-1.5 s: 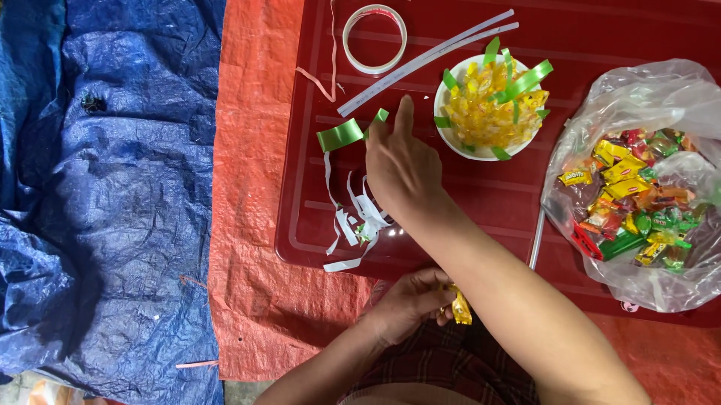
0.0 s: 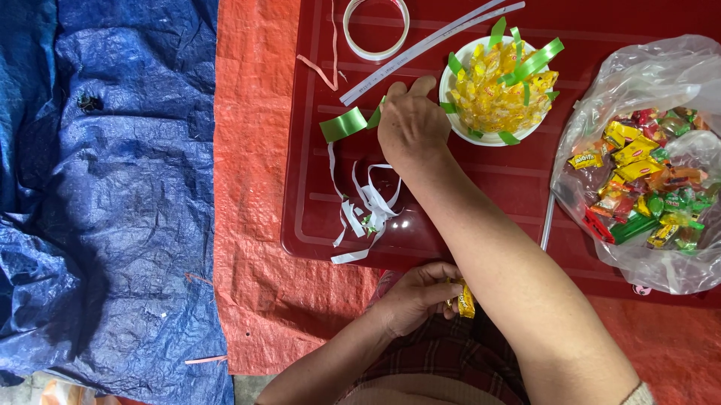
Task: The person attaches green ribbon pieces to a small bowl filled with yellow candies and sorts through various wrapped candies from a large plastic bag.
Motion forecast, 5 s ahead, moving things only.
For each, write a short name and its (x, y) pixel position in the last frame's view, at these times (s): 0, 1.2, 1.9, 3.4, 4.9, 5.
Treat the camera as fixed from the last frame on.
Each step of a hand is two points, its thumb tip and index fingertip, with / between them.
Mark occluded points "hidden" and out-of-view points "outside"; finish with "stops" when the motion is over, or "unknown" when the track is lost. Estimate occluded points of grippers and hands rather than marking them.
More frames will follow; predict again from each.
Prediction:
yellow wrapped candy: (465, 301) (466, 297) (457, 298) (514, 226) (523, 172) (523, 172)
small tape scrap: hidden (410, 161) (400, 153) (467, 133) stops
left hand: (462, 289)/(467, 282) (460, 287)/(470, 275) (450, 289)/(456, 280) (474, 219)/(488, 200) (479, 236)/(481, 218) (481, 238)/(481, 217)
right hand: (384, 105)/(405, 104) (436, 179)/(436, 163) (401, 154)/(403, 152) (519, 240)/(514, 222) (489, 245)/(484, 234) (488, 244)/(484, 232)

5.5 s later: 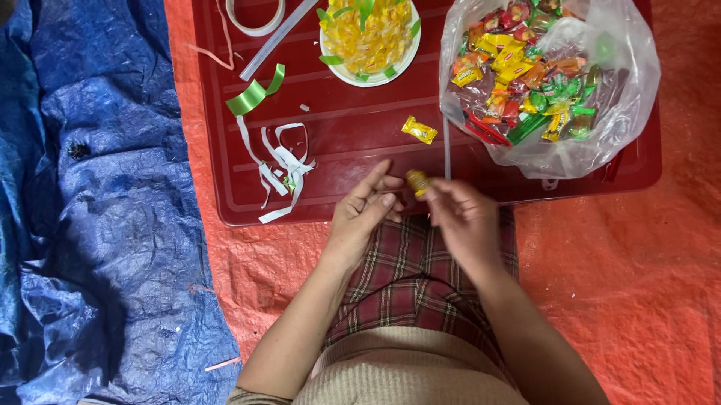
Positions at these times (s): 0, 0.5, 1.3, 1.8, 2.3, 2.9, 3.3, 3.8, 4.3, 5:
yellow wrapped candy: (419, 130) (422, 138) (422, 176) (407, 195) (401, 199) (404, 219) (400, 205) (399, 196) (393, 194) (385, 191)
yellow wrapped candy: (418, 185) (479, 97) (481, 88) stops
left hand: (392, 197)/(387, 164) (417, 142)/(421, 118) (417, 188)/(414, 166) (415, 214)/(407, 175) (413, 212)/(405, 185) (399, 208)/(399, 197) (399, 206)/(395, 193) (395, 206)/(394, 196) (383, 194)/(384, 183) (376, 189)/(377, 180)
right hand: (430, 192)/(426, 181) (486, 102)/(484, 101) (429, 181)/(426, 168) (422, 193)/(417, 186) (421, 197)/(417, 188) (413, 206)/(403, 202) (412, 194)/(407, 184) (406, 197)/(406, 197) (396, 188)/(396, 190) (393, 179)/(394, 176)

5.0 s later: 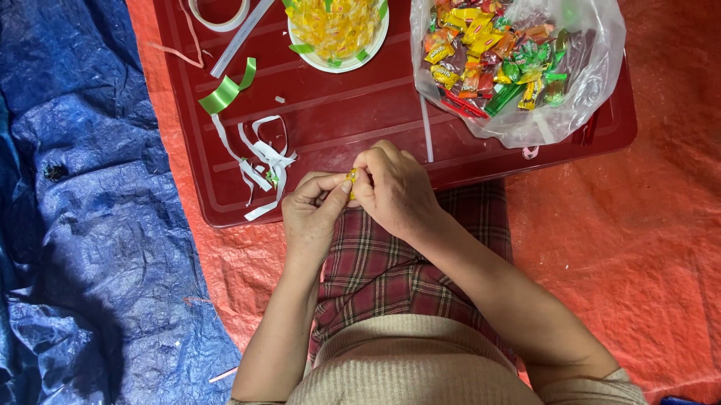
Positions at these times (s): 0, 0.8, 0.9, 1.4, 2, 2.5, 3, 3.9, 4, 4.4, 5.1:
yellow wrapped candy: (353, 183) (360, 201) (358, 195) (359, 196) (400, 160) hidden hidden hidden hidden hidden hidden
green wrapped candy: hidden hidden hidden hidden hidden hidden hidden (505, 56) (496, 52) (497, 47) (549, 55)
green wrapped candy: hidden hidden hidden hidden hidden hidden hidden (518, 68) (510, 67) (509, 70) (555, 61)
yellow wrapped candy with tape: hidden hidden hidden hidden (529, 83) (529, 83) (529, 83) (505, 69) (496, 68) (496, 72) (462, 23)
left hand: (345, 183)/(345, 174) (352, 199)/(355, 190) (350, 193)/(353, 184) (357, 194)/(350, 180) (393, 148)/(396, 146) (461, 66)/(465, 57) (456, 37)/(475, 17) (489, 76)/(512, 32) (479, 74)/(502, 29) (488, 74)/(501, 61) (451, 40)/(470, 16)
right hand: (361, 172)/(362, 168) (425, 130)/(419, 152) (405, 135)/(409, 161) (362, 183)/(357, 177) (419, 148)/(416, 150) (550, 50)/(554, 31) (549, 56)/(552, 50) (514, 92)/(532, 48) (505, 95)/(526, 47) (493, 93)/(513, 47) (553, 79)/(568, 43)

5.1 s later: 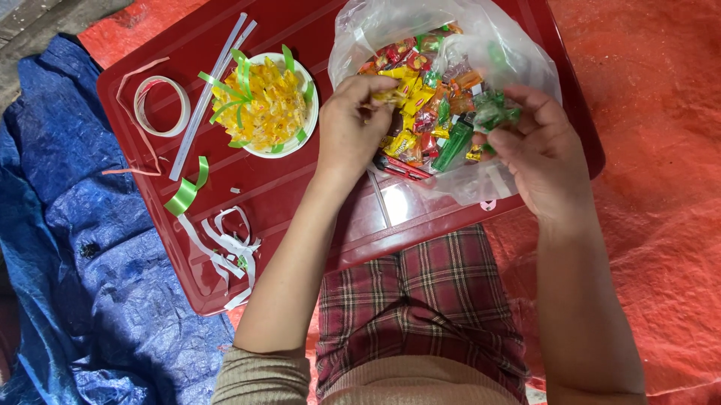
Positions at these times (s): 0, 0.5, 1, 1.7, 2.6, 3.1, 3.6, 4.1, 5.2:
green wrapped candy: (488, 110) (452, 128) (417, 147) (377, 136) (390, 154) (373, 149) (384, 177) hidden (396, 150)
green wrapped candy: (496, 116) (456, 133) (420, 150) (381, 136) (402, 153) (413, 151) (426, 153) (419, 123) (427, 145)
red wrapped candy: hidden (476, 129) (436, 143) (445, 82) (454, 61) stops
left hand: (386, 108)/(397, 85) (446, 160)/(436, 99) (435, 164)/(433, 114) (373, 150)/(379, 104) (407, 175)/(384, 128) (389, 158)/(387, 127) (363, 149)/(364, 138) (414, 145)/(398, 110) (403, 165)/(402, 131)
right hand: (496, 137)/(507, 93) (451, 155)/(474, 102) (431, 156)/(440, 128) (440, 91)/(438, 75) (402, 162)/(405, 130) (416, 163)/(413, 132) (429, 161)/(429, 130) (420, 137)/(433, 108) (444, 143)/(443, 118)

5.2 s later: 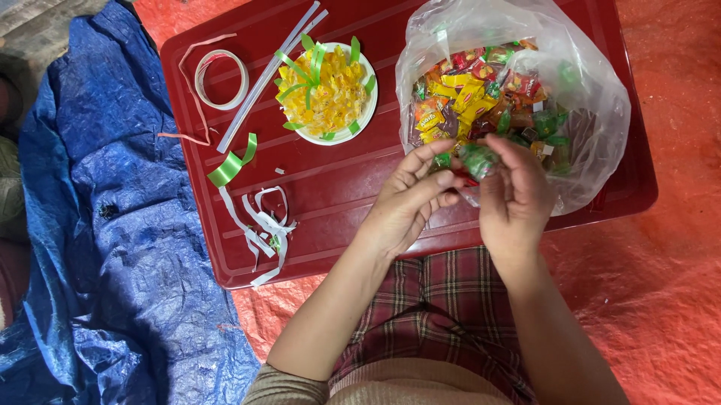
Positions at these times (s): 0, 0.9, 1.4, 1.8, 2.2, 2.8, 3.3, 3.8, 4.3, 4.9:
green wrapped candy: (443, 161) (427, 196) (419, 188) (413, 194) (411, 190) (403, 199) (423, 205) (420, 207) (405, 214) (364, 207)
green wrapped candy: (478, 161) (463, 168) (447, 175) (440, 186) (441, 188) (432, 193) (443, 210) (451, 205) (445, 214) (473, 203)
left hand: (450, 177)/(451, 143) (434, 169)/(447, 147) (451, 189)/(445, 151) (439, 193)/(446, 159) (435, 194)/(445, 164) (432, 203)/(437, 176) (420, 198)/(433, 186) (417, 206)/(426, 191) (428, 233)/(418, 191) (365, 211)/(362, 195)
right hand: (494, 161)/(499, 137) (471, 168)/(476, 154) (460, 180)/(456, 163) (452, 187)/(448, 171) (455, 185)/(453, 169) (444, 199)/(439, 183) (451, 202)/(438, 189) (461, 190)/(434, 184) (425, 226)/(426, 213) (476, 190)/(461, 185)

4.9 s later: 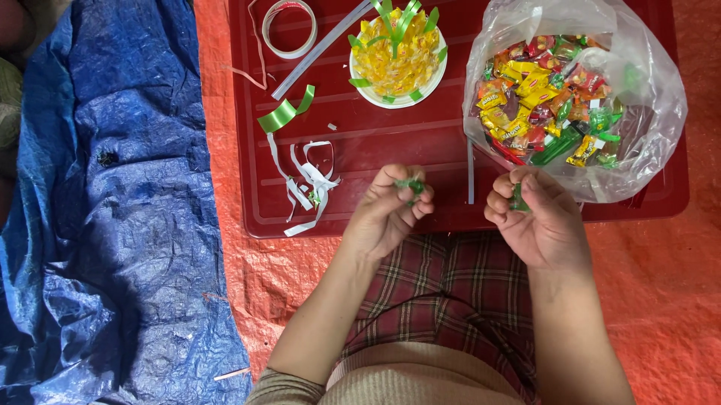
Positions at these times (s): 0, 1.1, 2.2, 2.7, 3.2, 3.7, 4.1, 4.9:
green wrapped candy: (410, 186) (410, 195) (423, 202) (433, 201) (444, 208) (443, 211) (435, 199) (431, 233)
green wrapped candy: (519, 197) (467, 193) (459, 197) (464, 201) (473, 203) (476, 201) (473, 190) (494, 155)
left hand: (411, 190)/(410, 174) (400, 182)/(421, 180) (423, 184)/(443, 180) (453, 212)/(447, 189) (448, 213)/(459, 193) (449, 220)/(456, 201) (447, 207)/(454, 179) (464, 246)/(466, 228)
right hand: (525, 184)/(511, 178) (465, 199)/(464, 176) (455, 200)/(460, 182) (463, 196)/(463, 187) (477, 186)/(472, 172) (485, 181)/(481, 168) (470, 197)/(469, 179) (493, 153)/(495, 148)

